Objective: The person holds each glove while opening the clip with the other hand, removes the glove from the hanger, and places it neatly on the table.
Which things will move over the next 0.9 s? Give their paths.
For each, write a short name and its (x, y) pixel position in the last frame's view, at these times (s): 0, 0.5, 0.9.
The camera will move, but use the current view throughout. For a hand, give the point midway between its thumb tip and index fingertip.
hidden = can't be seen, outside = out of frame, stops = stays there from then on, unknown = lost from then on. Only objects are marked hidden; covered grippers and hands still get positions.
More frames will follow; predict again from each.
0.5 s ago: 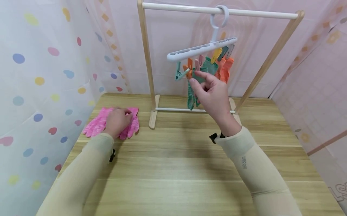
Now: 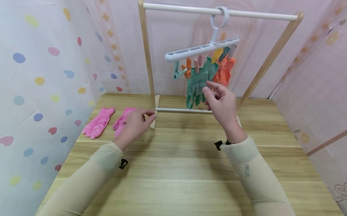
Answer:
left hand: (149, 115) (175, 96) (183, 87)
right hand: (196, 86) (198, 73) (190, 63)

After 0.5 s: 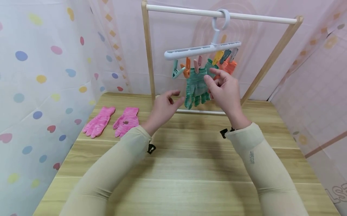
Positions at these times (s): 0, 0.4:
left hand: (175, 95) (182, 87)
right hand: (198, 73) (190, 63)

